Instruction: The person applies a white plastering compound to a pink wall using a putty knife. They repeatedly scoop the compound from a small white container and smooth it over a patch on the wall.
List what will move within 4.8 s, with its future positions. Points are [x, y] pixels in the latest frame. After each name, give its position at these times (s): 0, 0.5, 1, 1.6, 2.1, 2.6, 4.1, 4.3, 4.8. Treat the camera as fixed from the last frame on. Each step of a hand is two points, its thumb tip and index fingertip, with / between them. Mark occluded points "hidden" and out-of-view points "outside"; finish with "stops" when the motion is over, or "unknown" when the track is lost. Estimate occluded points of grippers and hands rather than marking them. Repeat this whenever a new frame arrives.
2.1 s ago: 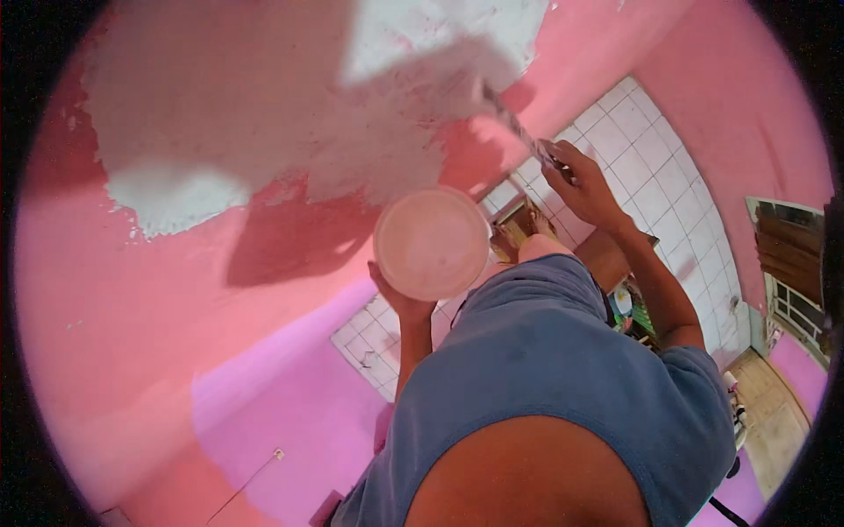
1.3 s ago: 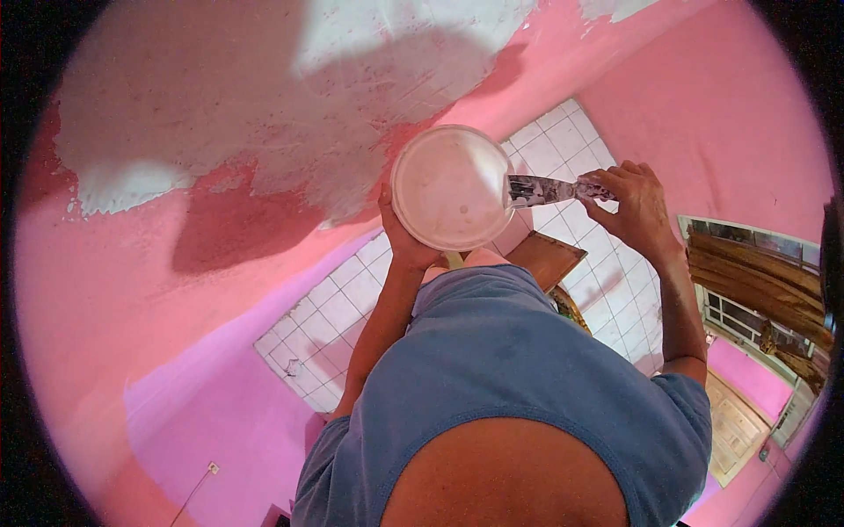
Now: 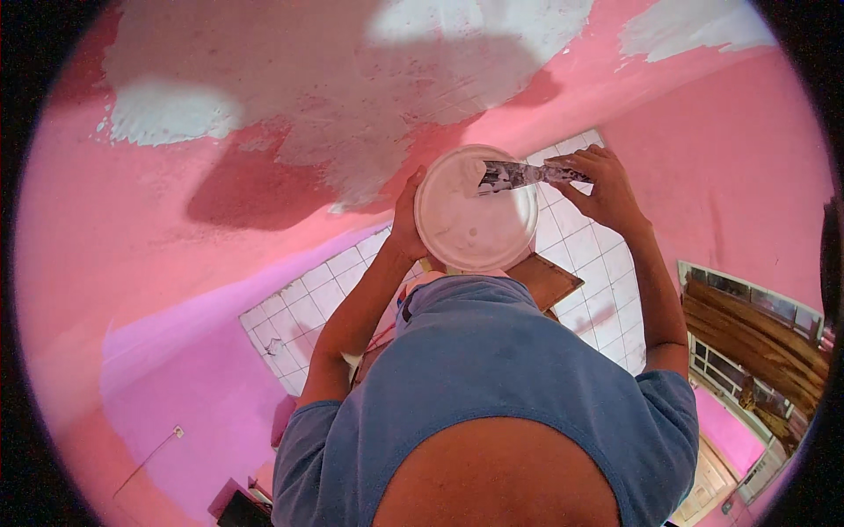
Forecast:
round white plastic lid: [476, 208] [455, 197] [411, 183] [410, 167] [418, 171] [412, 181] [415, 183] [408, 181] [417, 177]
metal putty knife: [530, 175] [523, 171] [455, 64] outside [214, 40] [229, 60] [253, 110] [160, 91] [112, 38]
left hand: [421, 184]/[464, 165] [372, 187]/[424, 163] [336, 189]/[363, 149] [333, 160]/[367, 128] [337, 164]/[373, 131] [332, 182]/[370, 142] [343, 187]/[375, 143] [331, 183]/[369, 146] [336, 180]/[370, 144]
right hand: [561, 182]/[557, 162] [565, 178]/[552, 154] [536, 61]/[500, 26] unknown

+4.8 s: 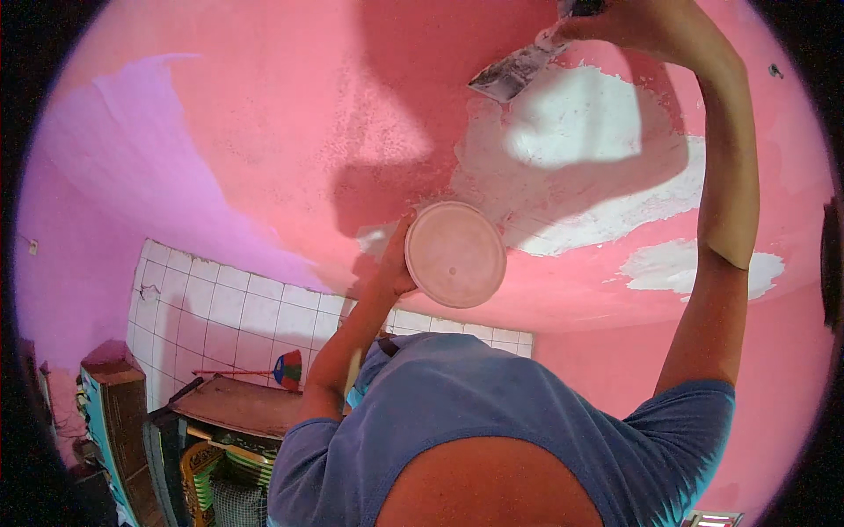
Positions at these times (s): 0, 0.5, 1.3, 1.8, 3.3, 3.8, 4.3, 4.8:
metal putty knife: [538, 53] [560, 31] [523, 37] [532, 148] outside [499, 71] [517, 118] [511, 3]
left hand: [408, 212]/[445, 212] [412, 211]/[450, 209] [412, 219]/[447, 213] [412, 214]/[452, 216] [421, 224]/[460, 217] [418, 220]/[461, 215] [417, 215]/[454, 217] [424, 230]/[467, 215]
right hand: [555, 39]/[571, 24] [591, 15]/[596, 3] [547, 10]/outside [503, 99]/[502, 83] outside [510, 44]/[495, 10] [510, 81]/[493, 60] outside

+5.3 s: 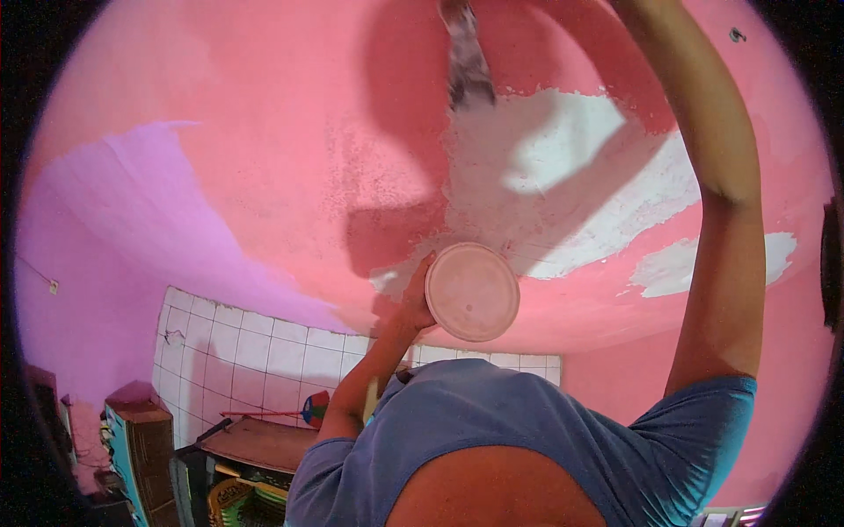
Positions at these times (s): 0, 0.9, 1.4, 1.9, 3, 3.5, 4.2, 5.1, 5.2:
round white plastic lid: [472, 291] [465, 295] [465, 299] [441, 294] [400, 290] [384, 287] [384, 282] [356, 287] [365, 288]
metal putty knife: [464, 46] [504, 181] [528, 192] [474, 234] [469, 317] [504, 315] [508, 305] [567, 306] [592, 301]
left hand: [432, 253]/[469, 254] [426, 255]/[467, 256] [426, 265]/[461, 260] [399, 279]/[424, 261] [341, 293]/[369, 271] [325, 296]/[349, 266] [323, 292]/[348, 262] [297, 305]/[313, 272] [308, 300]/[321, 268]
right hand: [472, 12]/outside [484, 146]/[467, 137] [452, 160]/[443, 160] [495, 209]/[501, 188] [498, 337]/[492, 320] [533, 332]/[528, 317] [537, 319]/[532, 305] [577, 333]/[572, 323] [590, 331]/[588, 319]

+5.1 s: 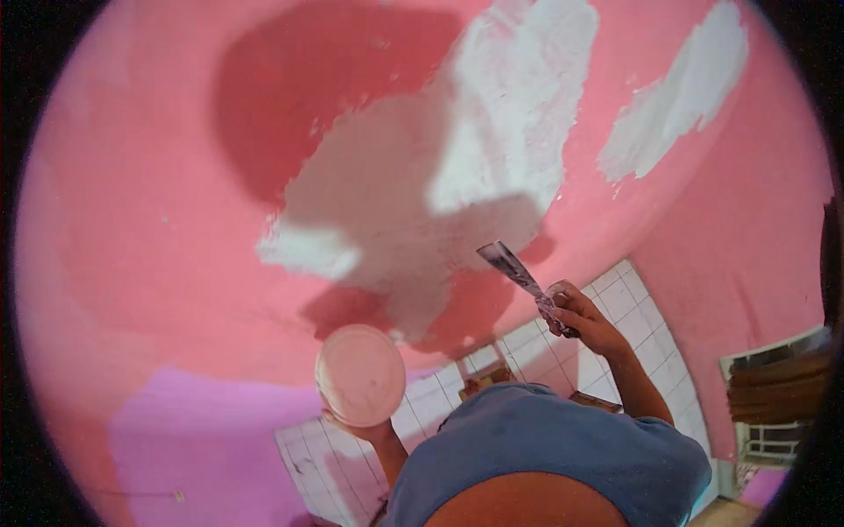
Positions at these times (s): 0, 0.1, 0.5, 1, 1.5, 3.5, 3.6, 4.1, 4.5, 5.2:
round white plastic lid: [360, 375] [365, 373] [356, 371] [342, 377] [341, 373] [321, 392] stops
metal putty knife: [530, 286] [551, 265] [581, 216] [548, 118] [501, 102] [380, 315] [389, 264] [374, 312] [386, 214] [373, 214]
left hand: [325, 416]/[325, 385] [327, 410]/[327, 379] [325, 408]/[323, 378] [309, 414]/[311, 386] [312, 413]/[311, 383] [291, 430]/[291, 404] stops
right hand: [555, 305]/[546, 297] [565, 296]/[559, 284] [566, 243]/[582, 221] [516, 151]/[552, 117] [477, 136]/[504, 100] [375, 350]/[383, 317] [375, 305]/[391, 270] [370, 338]/[377, 305] [368, 254]/[390, 219] [353, 258]/[375, 220]

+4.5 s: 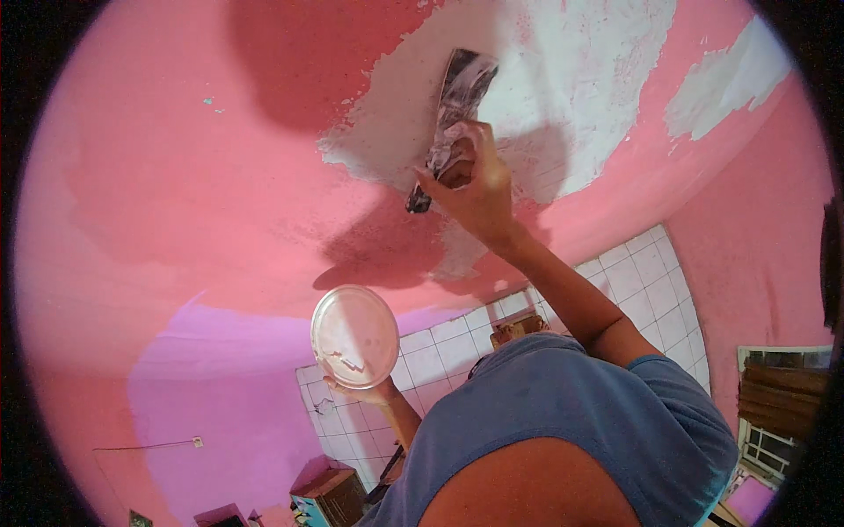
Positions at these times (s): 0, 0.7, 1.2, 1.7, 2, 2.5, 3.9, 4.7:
metal putty knife: [447, 132] [430, 130] [407, 197] [410, 220] [382, 175] [377, 157] [437, 215] [468, 219]
right hand: [422, 178]/[451, 137] [403, 182]/[433, 137] [397, 241]/[413, 201] [409, 250]/[414, 212] [395, 221]/[398, 182] [392, 212]/[392, 173] [449, 241]/[444, 213] [477, 248]/[470, 218]

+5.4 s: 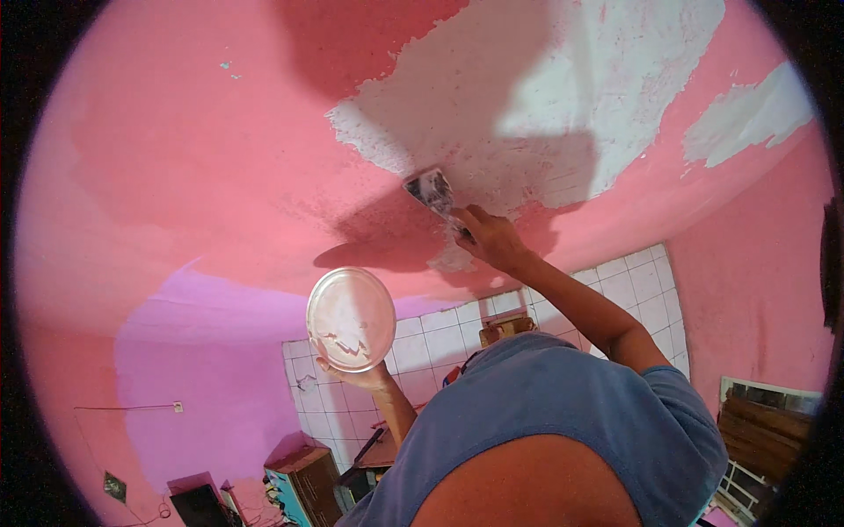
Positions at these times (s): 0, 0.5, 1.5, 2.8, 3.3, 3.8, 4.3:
metal putty knife: [444, 207] [483, 223] [482, 215] [458, 185] [444, 137] [499, 208] [475, 175]
right hand: [461, 241]/[456, 213] [490, 248]/[489, 224] [489, 244]/[488, 219] [471, 220]/[471, 192] [462, 194]/[465, 160] [505, 242]/[504, 211] [488, 210]/[490, 180]

